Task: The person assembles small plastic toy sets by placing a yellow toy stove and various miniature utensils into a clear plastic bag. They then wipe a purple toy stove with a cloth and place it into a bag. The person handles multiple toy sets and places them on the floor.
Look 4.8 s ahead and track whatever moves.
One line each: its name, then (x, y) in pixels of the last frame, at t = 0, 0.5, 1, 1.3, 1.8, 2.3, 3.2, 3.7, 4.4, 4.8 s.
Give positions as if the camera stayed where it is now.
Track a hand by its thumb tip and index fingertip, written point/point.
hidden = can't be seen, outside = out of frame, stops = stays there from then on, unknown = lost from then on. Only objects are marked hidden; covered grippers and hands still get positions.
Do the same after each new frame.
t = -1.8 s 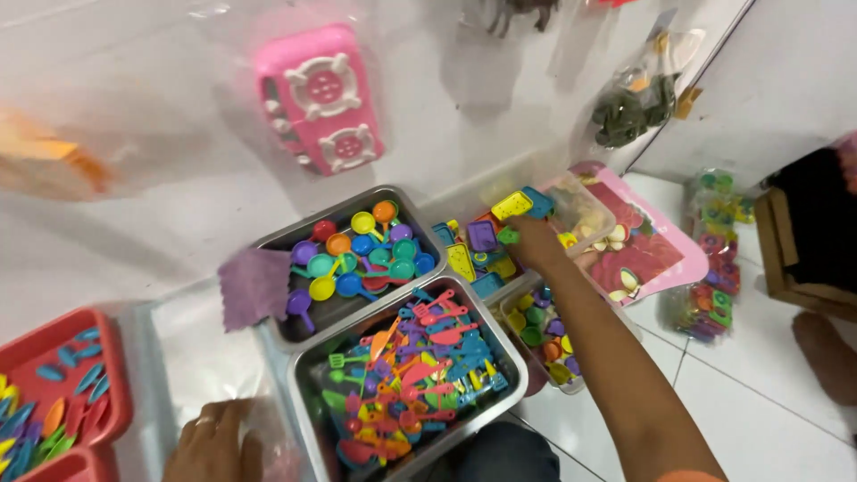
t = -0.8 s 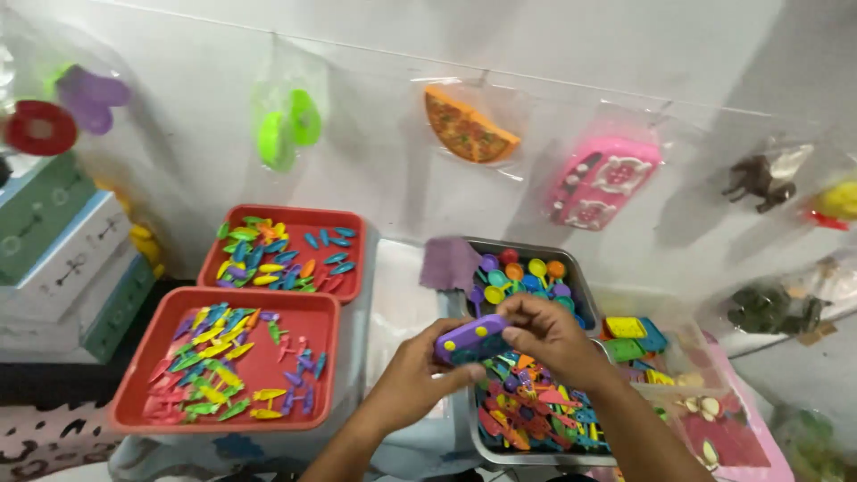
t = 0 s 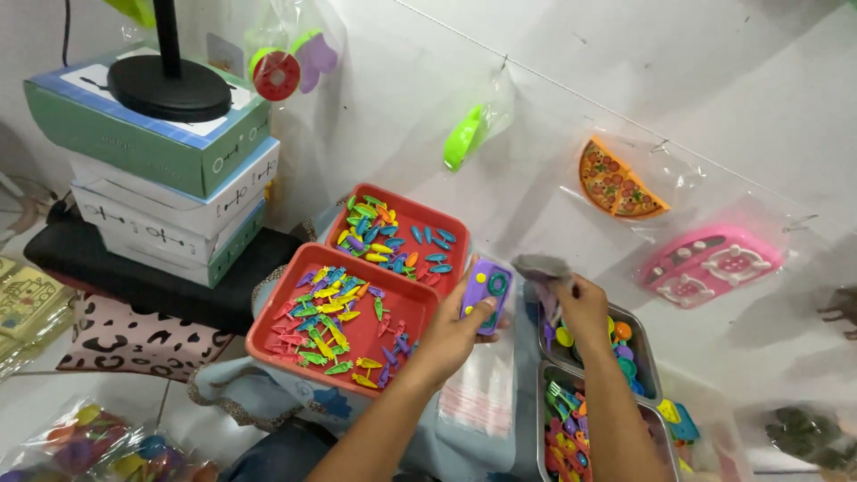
purple toy stove: (485, 295) (491, 323) (489, 324) (484, 322) (482, 340) (480, 357) (461, 316) (485, 321) stops
purple and grey cloth: (542, 278) (536, 328) (524, 348) (516, 350) (530, 348) (563, 338) (510, 362) (507, 370) (506, 359) (501, 361)
left hand: (492, 300)/(482, 271) (503, 314)/(515, 298) (509, 319)/(526, 309) (516, 318)/(523, 298) (538, 328)/(545, 318) (509, 332)/(504, 344) (475, 294)/(508, 289) (496, 312)/(512, 283) (509, 318)/(525, 297) (503, 311)/(521, 295)
right hand: (559, 288)/(556, 279) (523, 361)/(522, 330) (538, 367)/(535, 335) (536, 372)/(531, 339) (536, 358)/(544, 334) (555, 348)/(565, 329) (509, 379)/(518, 353) (508, 377)/(512, 350) (512, 368)/(531, 341) (511, 372)/(533, 340)

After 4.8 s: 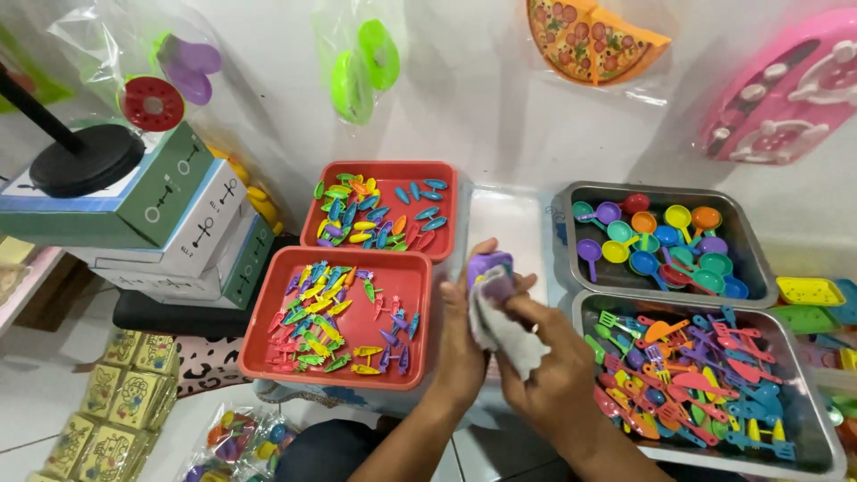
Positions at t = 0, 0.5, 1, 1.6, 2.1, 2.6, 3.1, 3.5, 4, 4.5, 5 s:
purple toy stove: (489, 278) (456, 277) (476, 286) (466, 280) (481, 283) (497, 298) (519, 341) (515, 323) (497, 301) (444, 278) (458, 281)
purple and grey cloth: (503, 325) (482, 344) (515, 314) (494, 342) (511, 335) (526, 319) (543, 306) (571, 297) (571, 290) (479, 340) (493, 300)
left hand: (443, 287)/(492, 245) (419, 277)/(454, 226) (453, 278)/(478, 235) (432, 266)/(466, 229) (451, 277)/(483, 236) (473, 281)/(505, 246) (505, 302)/(523, 339) (510, 300)/(535, 308) (465, 274)/(494, 243) (415, 273)/(437, 237) (429, 303)/(482, 251)
right hand: (499, 346)/(510, 304) (481, 366)/(482, 328) (505, 329)/(509, 298) (489, 352)/(492, 330) (501, 345)/(498, 319) (521, 324)/(518, 298) (537, 324)/(534, 291) (560, 309)/(558, 287) (575, 301)/(575, 277) (477, 363)/(468, 325) (491, 362)/(474, 302)

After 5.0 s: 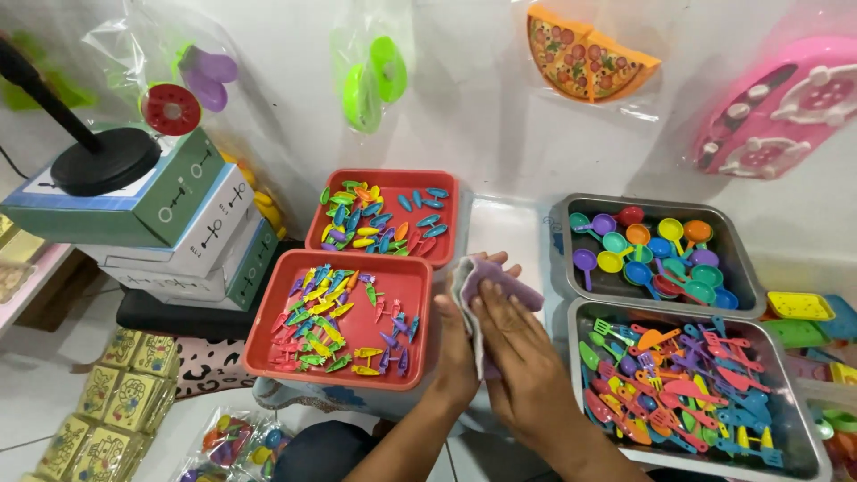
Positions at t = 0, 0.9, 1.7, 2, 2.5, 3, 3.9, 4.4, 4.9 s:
purple toy stove: (457, 284) (480, 289) (452, 300) (459, 305) (475, 313) (473, 296) (491, 314) (491, 322) (497, 326)
purple and grey cloth: (490, 301) (515, 303) (497, 317) (489, 321) (517, 320) (499, 341) (517, 338) (568, 312) (512, 337)
left hand: (430, 302)/(481, 255) (444, 278)/(456, 244) (410, 278)/(481, 267) (419, 276)/(485, 277) (435, 276)/(496, 281) (431, 277)/(497, 278) (465, 290)/(514, 293) (456, 283)/(510, 290) (473, 288)/(517, 281)
right hand: (488, 361)/(473, 302) (508, 328)/(510, 296) (489, 354)/(468, 311) (498, 363)/(469, 313) (512, 331)/(508, 316) (481, 367)/(482, 344) (506, 334)/(502, 317) (554, 314)/(560, 301) (501, 344)/(506, 324)

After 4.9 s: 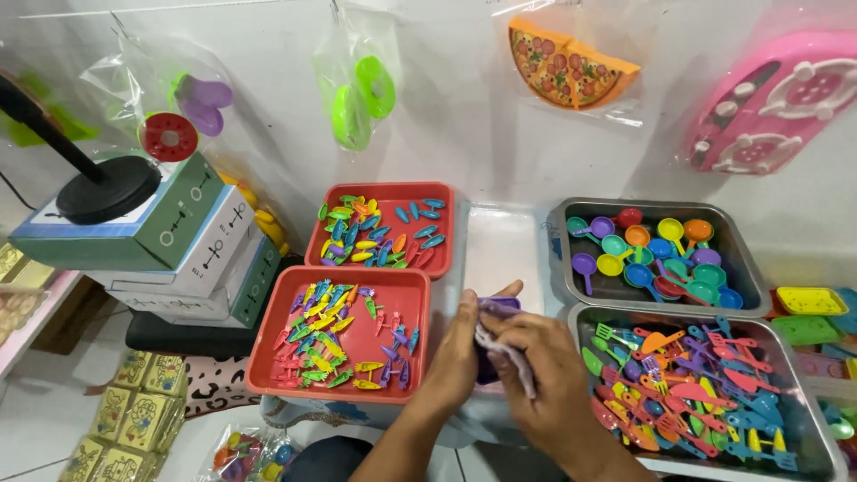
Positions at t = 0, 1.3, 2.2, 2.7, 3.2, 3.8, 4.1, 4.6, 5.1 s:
purple toy stove: (491, 335) (464, 307) (465, 307) (482, 321) (460, 305) (509, 304) (513, 302) (520, 300) (526, 297)
purple and grey cloth: (506, 345) (480, 367) (486, 353) (509, 337) (481, 349) (607, 303) (552, 337) (515, 330) (524, 334)
left hand: (466, 297)/(511, 288) (414, 279)/(472, 255) (429, 283)/(487, 265) (444, 283)/(495, 279) (417, 277)/(475, 270) (537, 316)/(514, 270) (539, 316)/(521, 274) (528, 321)/(491, 290) (519, 324)/(517, 305)
right hand: (495, 353)/(499, 332) (476, 375)/(472, 356) (492, 358)/(489, 335) (511, 334)/(513, 313) (485, 367)/(476, 347) (612, 280)/(616, 265) (557, 302)/(565, 290) (530, 324)/(559, 271) (538, 315)/(548, 270)

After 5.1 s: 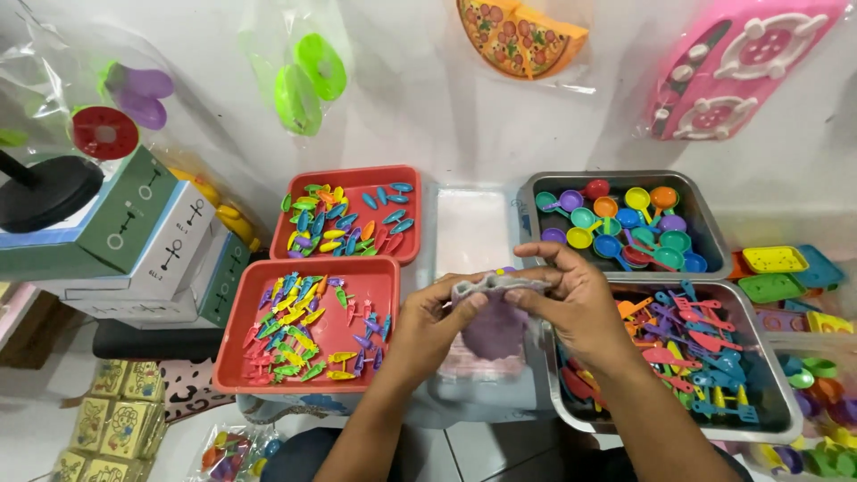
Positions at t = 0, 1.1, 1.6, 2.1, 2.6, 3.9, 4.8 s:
purple and grey cloth: (494, 316) (472, 310) (449, 295) (457, 296) (472, 308) (457, 338) (459, 330)
left hand: (489, 306)/(487, 287) (474, 291)/(459, 296) (439, 273)/(449, 273) (454, 299)/(440, 251) (459, 308)/(449, 259) (432, 278)/(427, 289) (431, 274)/(404, 232)
right hand: (507, 296)/(515, 249) (485, 325)/(490, 269) (469, 329)/(488, 266) (484, 313)/(488, 300) (490, 319)/(501, 310) (487, 323)/(512, 340) (495, 311)/(487, 316)

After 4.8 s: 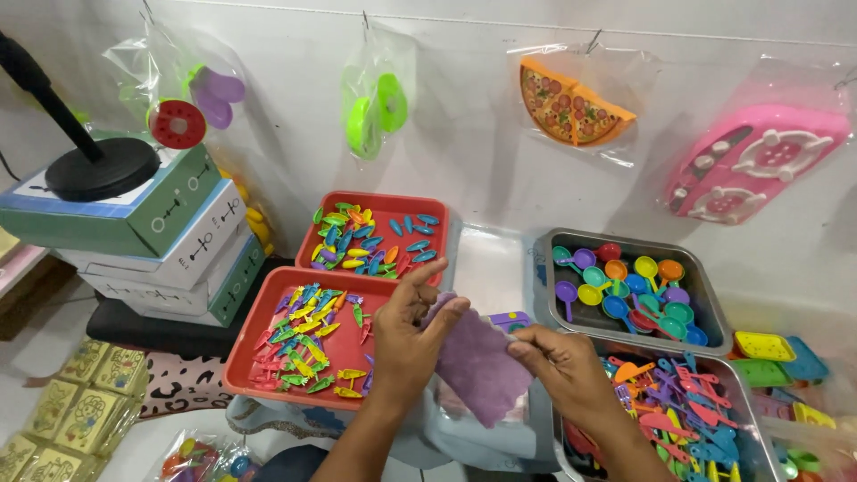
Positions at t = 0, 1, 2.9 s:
purple and grey cloth: (479, 361) (490, 400) hidden
left hand: (465, 303)/(445, 261) (510, 384)/(511, 330) unknown
right hand: (513, 349)/(503, 353) (494, 406)/(489, 370) (814, 467)/(817, 450)

